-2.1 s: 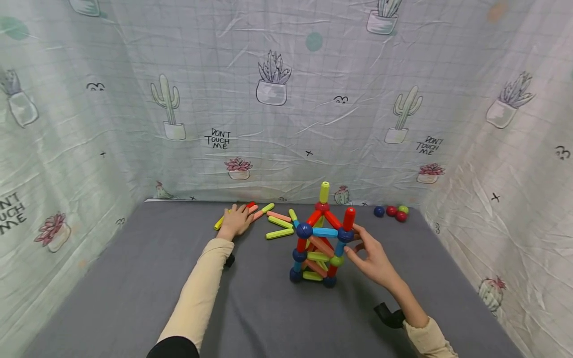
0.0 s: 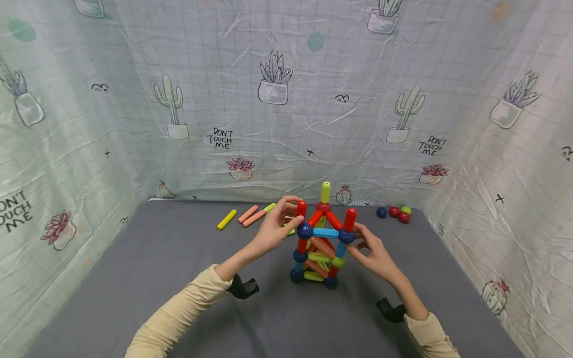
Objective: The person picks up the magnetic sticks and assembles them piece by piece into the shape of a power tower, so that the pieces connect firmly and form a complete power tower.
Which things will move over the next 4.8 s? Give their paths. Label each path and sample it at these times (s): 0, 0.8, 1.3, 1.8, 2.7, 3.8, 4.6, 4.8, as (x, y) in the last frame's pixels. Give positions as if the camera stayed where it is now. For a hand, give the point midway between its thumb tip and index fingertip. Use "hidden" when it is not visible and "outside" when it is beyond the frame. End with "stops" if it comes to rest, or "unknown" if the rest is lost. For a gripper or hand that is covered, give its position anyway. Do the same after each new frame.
dark blue magnetic ball: (381, 212) (379, 212) (364, 195) (340, 169) (330, 176) stops
red magnetic ball: (404, 218) (404, 218) (404, 218) hidden hidden hidden (337, 178) (314, 188)
right hand: (346, 236) (380, 211) (379, 218) (339, 171) (360, 179) (401, 219) (337, 180) (314, 193)

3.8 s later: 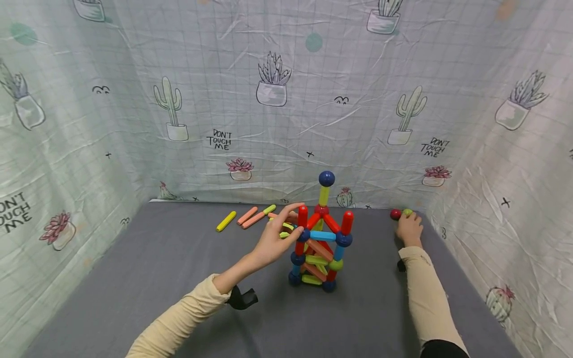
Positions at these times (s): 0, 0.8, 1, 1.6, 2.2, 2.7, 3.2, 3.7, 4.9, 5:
red magnetic ball: hidden (333, 181) (310, 192) (307, 200) stops
red magnetic ball: (395, 214) (395, 214) (395, 214) (395, 214) (394, 214) (393, 214) (394, 221) (386, 224) (358, 205) (355, 207)
right hand: (403, 222) (333, 183) (309, 197) (342, 183) (389, 208) (393, 214) (398, 221) (386, 225) (353, 207) (352, 209)

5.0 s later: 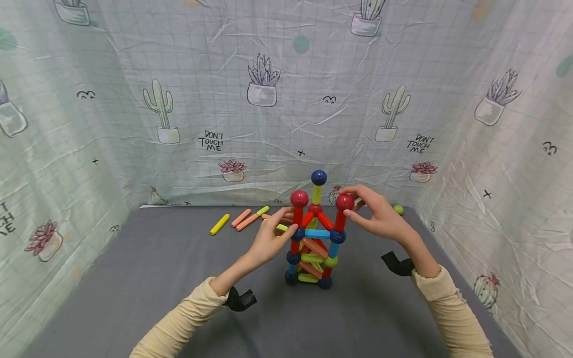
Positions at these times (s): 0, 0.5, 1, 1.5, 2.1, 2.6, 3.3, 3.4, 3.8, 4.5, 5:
long lime green magnetic stick: hidden hidden (275, 234) (275, 234) (278, 233) (266, 219) (329, 189) (330, 191) (335, 209) (324, 209) (308, 198)
left hand: (296, 218) (293, 218) (259, 220) (260, 235) (271, 233) (260, 220) (321, 196) (322, 197) (324, 209) (317, 205) (297, 230)
right hand: (342, 205) (344, 206) (347, 215) (347, 216) (347, 215) (346, 214) (345, 214) (345, 214) (346, 215) (348, 215) (343, 225)

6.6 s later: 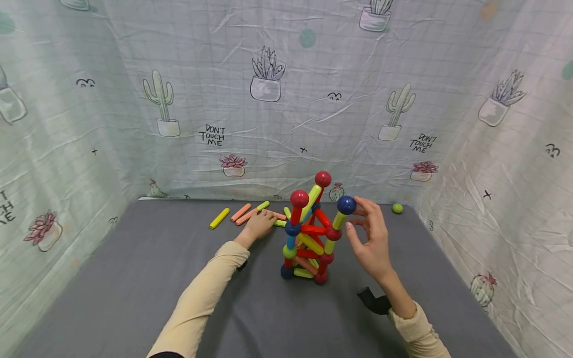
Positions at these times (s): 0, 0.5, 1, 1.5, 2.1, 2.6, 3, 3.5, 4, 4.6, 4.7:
magnetic stick-and-ball tower: (313, 237) (313, 237) (313, 237) (313, 237) (313, 237) (313, 237) (311, 237) (306, 233) (302, 224) stops
long lime green magnetic stick: (278, 223) (274, 216) (299, 174) (326, 195) (319, 217) (318, 220) (301, 191) stops
left hand: (273, 222) (268, 218) (300, 181) (317, 198) (310, 212) (315, 210) (292, 228) (287, 216) (287, 195) (225, 213) (220, 216)
right hand: (348, 211) (340, 211) (340, 211) (340, 212) (342, 213) (342, 215) (334, 228) (321, 237) (289, 237) (346, 200) (343, 199)

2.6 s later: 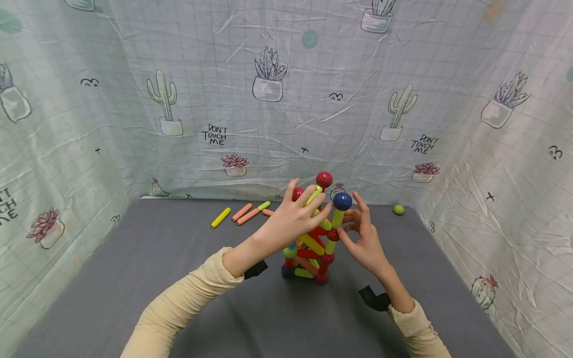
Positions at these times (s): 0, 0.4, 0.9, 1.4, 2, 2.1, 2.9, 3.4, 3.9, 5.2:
magnetic stick-and-ball tower: (312, 237) (312, 236) (308, 232) (304, 223) stops
long lime green magnetic stick: (320, 219) (302, 187) stops
long yellow magnetic stick: (221, 218) (221, 218) (221, 218) (221, 218) (221, 218) (223, 216) (264, 159) (306, 171) (311, 207) (311, 205)
left hand: (316, 209) (293, 227) (288, 215) (289, 195) (226, 213) (221, 216) (263, 169) (301, 178) (302, 199) (282, 180)
right hand: (343, 214) (335, 228) (323, 236) (290, 236) (347, 199) (344, 198) (332, 201) stops

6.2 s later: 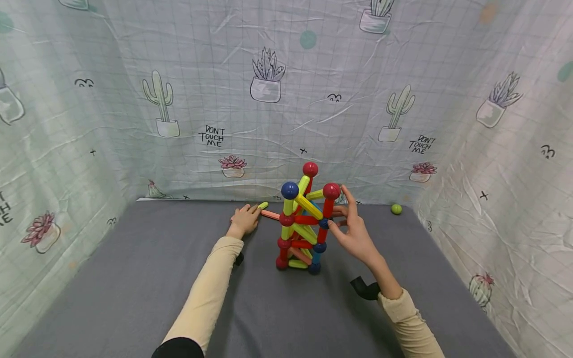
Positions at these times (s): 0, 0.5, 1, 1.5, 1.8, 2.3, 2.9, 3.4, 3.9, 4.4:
magnetic stick-and-ball tower: (304, 226) (304, 226) (304, 226) (304, 226) (304, 226) (304, 226) (305, 226) (321, 231) (328, 234) (328, 234)
short lime green magnetic stick: (263, 205) (255, 217) (255, 210) (304, 179) (309, 184) (317, 191) (321, 188) stops
left hand: (256, 215) (248, 220) (248, 210) (299, 181) (306, 188) (310, 189) (287, 220) (306, 205) (300, 219) (283, 232)
right hand: (333, 205) (333, 205) (332, 206) (330, 207) (331, 207) (332, 207) (326, 220) (320, 236) (351, 220) (360, 205)

